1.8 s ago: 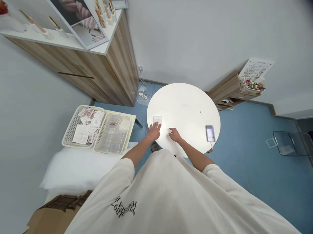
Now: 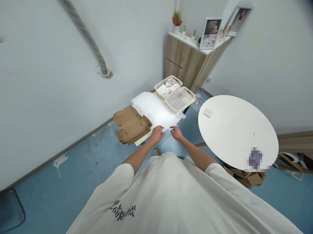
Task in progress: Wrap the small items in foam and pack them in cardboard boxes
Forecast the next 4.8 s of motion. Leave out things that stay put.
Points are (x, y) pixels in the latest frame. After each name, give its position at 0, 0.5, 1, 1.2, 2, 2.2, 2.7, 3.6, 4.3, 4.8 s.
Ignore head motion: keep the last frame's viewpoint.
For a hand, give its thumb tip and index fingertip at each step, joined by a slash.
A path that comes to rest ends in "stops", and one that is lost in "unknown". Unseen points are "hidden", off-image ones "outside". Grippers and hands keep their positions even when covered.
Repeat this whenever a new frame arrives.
brown cardboard mailer box: (130, 124) (130, 124) (129, 122) (129, 122) (127, 120) (124, 117) (140, 104) (227, 120) (226, 127) (226, 124)
left hand: (162, 133)/(164, 129) (137, 135)/(135, 131) (132, 135)/(133, 134) (131, 138)/(133, 133) (123, 135)/(126, 128) (121, 133)/(123, 125) (136, 119)/(138, 109) (218, 125)/(224, 123) (217, 130)/(219, 132) (216, 128)/(219, 127)
right hand: (171, 131)/(170, 128) (142, 132)/(138, 129) (141, 131)/(139, 131) (142, 130)/(140, 131) (139, 127)/(136, 124) (139, 125)/(134, 122) (154, 113)/(149, 107) (236, 134)/(233, 127) (231, 141)/(227, 137) (227, 136)/(226, 135)

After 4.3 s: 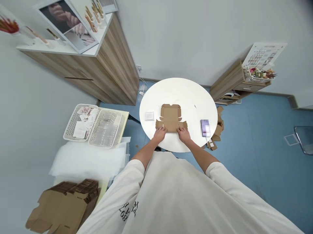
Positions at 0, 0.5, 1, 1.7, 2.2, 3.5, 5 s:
left hand: (164, 132)/(167, 130) (163, 128)/(166, 124) (168, 125)/(169, 123) (167, 126)/(173, 119) (167, 127)/(171, 122) (160, 123)/(162, 118) (163, 126)/(164, 124)
right hand: (180, 133)/(177, 129) (176, 128)/(175, 127) (178, 120)/(178, 121) (181, 113)/(179, 113) (177, 117)/(177, 115) (172, 126)/(174, 115) (173, 127)/(174, 115)

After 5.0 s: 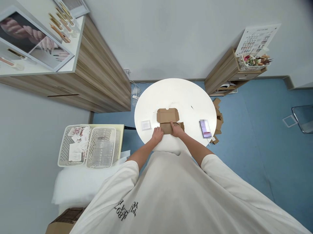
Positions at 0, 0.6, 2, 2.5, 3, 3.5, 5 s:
left hand: (162, 134)/(163, 132) (162, 134)/(165, 124) (162, 134)/(165, 124) (161, 133)/(165, 124) (162, 134)/(164, 124) (162, 134)/(165, 124) (147, 126)/(146, 126)
right hand: (172, 134)/(171, 121) (171, 134)/(171, 122) (179, 132)/(178, 121) (174, 133)/(174, 129) (174, 135)/(175, 132) (174, 134)/(173, 124) (174, 133)/(173, 125)

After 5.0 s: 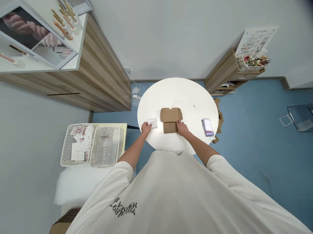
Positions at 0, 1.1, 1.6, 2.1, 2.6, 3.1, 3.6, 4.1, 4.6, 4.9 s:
small clear case with white card: (152, 124) (174, 126) (173, 127) (173, 127) (173, 127) (173, 127) hidden hidden hidden hidden
left hand: (151, 124)/(150, 124) (171, 130)/(173, 126) (172, 136)/(176, 132) (162, 121)/(158, 117) (165, 119)/(164, 119) (159, 113)/(164, 115) (165, 129)/(165, 126) (164, 133)/(162, 125) (165, 127)/(161, 118) (164, 122)/(164, 118)
right hand: (178, 132)/(176, 123) (178, 132)/(177, 124) (178, 133)/(177, 123) (183, 119)/(184, 115) (181, 117)/(180, 118) (189, 114)/(181, 114) (178, 128)/(177, 125) (179, 133)/(179, 125) (181, 127)/(181, 120) (182, 123)/(181, 116)

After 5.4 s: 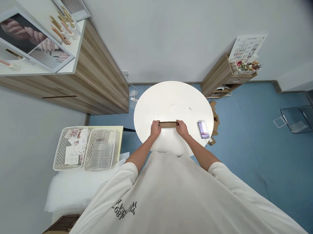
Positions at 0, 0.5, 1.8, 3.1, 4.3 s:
brown cardboard mailer box: (168, 124) (169, 124) (167, 125) (177, 132) (242, 130)
left hand: (160, 126)/(161, 122) (160, 126)/(162, 121) (161, 128)/(160, 122) (172, 139)/(170, 130) (233, 139)/(231, 128)
right hand: (178, 126)/(176, 121) (178, 125)/(176, 120) (175, 124)/(175, 121) (182, 138)/(182, 134) unknown

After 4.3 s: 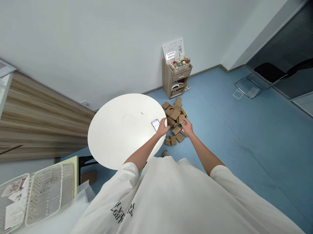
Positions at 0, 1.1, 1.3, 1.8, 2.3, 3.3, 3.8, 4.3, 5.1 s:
empty clear plastic case: hidden hidden hidden hidden hidden hidden hidden (56, 183) (50, 184)
left hand: (170, 127)/(167, 117) (139, 138)/(135, 131) (126, 145)/(122, 138) (96, 166)/(93, 159) (71, 188)/(69, 182) (45, 201)/(42, 192) (48, 201)/(46, 191) (44, 206)/(45, 194) (40, 206)/(41, 194)

